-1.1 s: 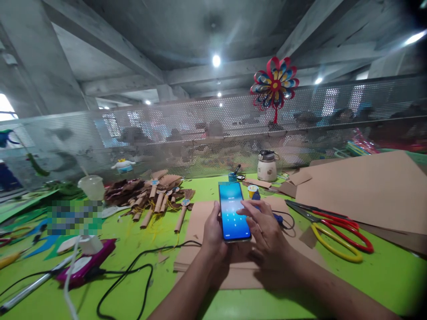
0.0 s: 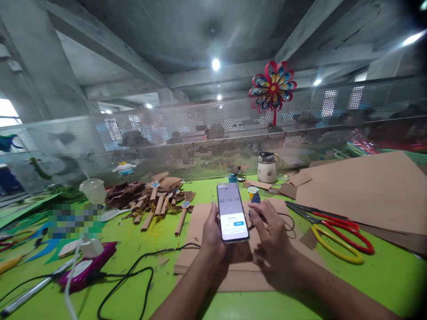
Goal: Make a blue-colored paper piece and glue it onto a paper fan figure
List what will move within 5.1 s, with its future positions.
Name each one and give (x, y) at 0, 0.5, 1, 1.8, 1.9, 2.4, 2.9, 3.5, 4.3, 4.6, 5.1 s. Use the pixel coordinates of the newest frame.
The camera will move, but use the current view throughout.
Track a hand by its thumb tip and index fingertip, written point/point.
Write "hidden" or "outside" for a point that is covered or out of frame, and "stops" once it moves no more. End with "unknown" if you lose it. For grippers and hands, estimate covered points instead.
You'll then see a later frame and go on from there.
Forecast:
smartphone: (232, 212) (232, 211) (232, 211) (231, 212) (232, 212) (232, 212) (234, 211) (235, 211) (242, 216) (242, 216) (238, 215)
left hand: (219, 203)/(230, 203) (218, 203)/(231, 202) (219, 203)/(231, 202) (218, 202)/(231, 202) (218, 202)/(230, 202) (219, 202)/(231, 202) (221, 203)/(231, 202) (222, 203)/(231, 201) (229, 206)/(240, 203) (229, 207)/(241, 204) (225, 204)/(237, 202)
right hand: (255, 214)/(247, 210) (252, 220)/(243, 218) (253, 222)/(242, 216) (251, 224)/(240, 215) (254, 223)/(243, 213) (254, 222)/(245, 215) (254, 217)/(248, 204) (252, 216)/(248, 198) (245, 219)/(242, 199) (245, 219)/(242, 199) (253, 216)/(250, 201)

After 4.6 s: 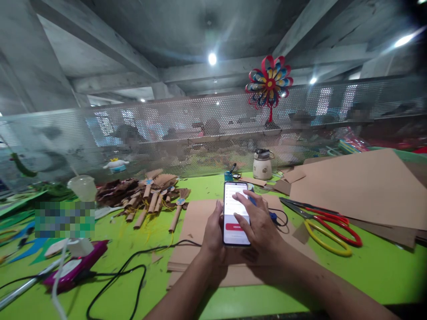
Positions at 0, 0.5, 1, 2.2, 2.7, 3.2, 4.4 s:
smartphone: (236, 212) (233, 212) (230, 209) (229, 210) (225, 211) (226, 213) (228, 207)
left hand: (223, 204)/(235, 200) (219, 201)/(232, 199) (215, 200)/(229, 199) (216, 201)/(228, 198) (210, 202)/(227, 202) (211, 203)/(226, 201) (215, 201)/(225, 199)
right hand: (239, 216)/(236, 196) (247, 213)/(244, 198) (248, 212)/(243, 199) (249, 214)/(242, 200) (233, 239)/(219, 224) (237, 207)/(228, 199) (262, 203)/(256, 204)

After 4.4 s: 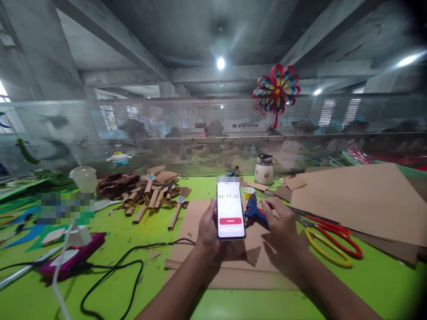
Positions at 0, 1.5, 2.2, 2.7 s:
smartphone: (230, 208) (216, 201) (181, 195) (180, 195)
left hand: (219, 201)/(228, 200) (206, 197)/(215, 196) (173, 190)/(179, 188) (170, 192)/(177, 189)
right hand: (265, 206)/(259, 207) (256, 218)/(252, 222) stops

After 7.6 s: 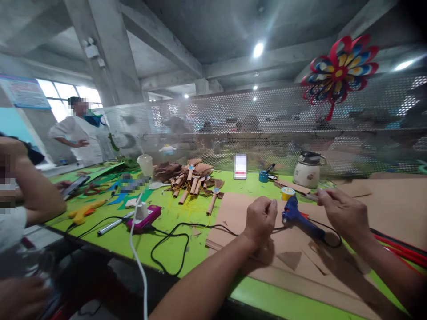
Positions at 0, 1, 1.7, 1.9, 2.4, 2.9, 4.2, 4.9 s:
left hand: (275, 201)/(270, 214) (281, 209)/(275, 221) (284, 209)/(278, 222) (287, 211)/(281, 222) (290, 214)/(284, 224) (292, 217)/(288, 227) (296, 227)/(291, 234) (294, 226)/(289, 232)
right hand: (319, 191)/(318, 197) (317, 204)/(318, 207) (312, 205)/(314, 209) (315, 205)/(317, 208) (312, 204)/(315, 208) (310, 206)/(312, 211) (313, 200)/(312, 206) (313, 201)/(311, 206)

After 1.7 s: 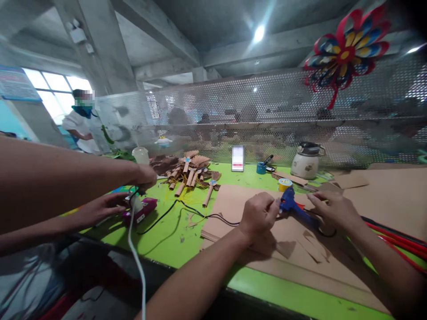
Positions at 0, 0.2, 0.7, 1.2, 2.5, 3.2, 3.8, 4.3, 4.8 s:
blue hot glue gun: (294, 205) (294, 205) (294, 205) (294, 205) (294, 205) (294, 205) (290, 207) (316, 183) (333, 173)
left hand: (279, 201)/(273, 214) (282, 203)/(276, 215) (285, 206)/(280, 216) (288, 209)/(283, 219) (291, 219)/(286, 226) (290, 218)/(284, 224) (278, 200)/(273, 210) (277, 197)/(271, 207) (287, 212)/(280, 220)
right hand: (309, 197)/(311, 201) (312, 197)/(313, 199) (309, 196)/(311, 200) (307, 197)/(308, 202) (310, 192)/(309, 198) (310, 193)/(307, 198) (301, 216)/(303, 214) (314, 191)/(312, 189) (342, 178)/(335, 182)

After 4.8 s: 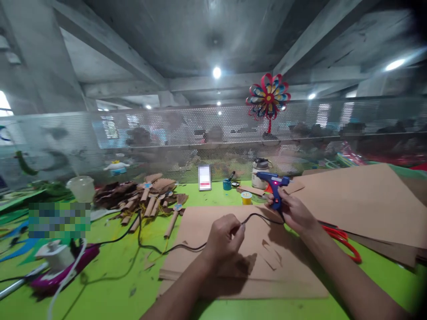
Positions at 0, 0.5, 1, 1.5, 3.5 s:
blue hot glue gun: (274, 185) (264, 196) (260, 204) (260, 203) hidden
left hand: (243, 228)/(238, 238) (246, 235)/(241, 243) (248, 238)/(243, 245) (249, 239)/(243, 246) (169, 180)/(168, 176)
right hand: (277, 189)/(275, 193) (262, 205)/(261, 204) (258, 210)/(257, 201) (258, 210)/(260, 201) unknown

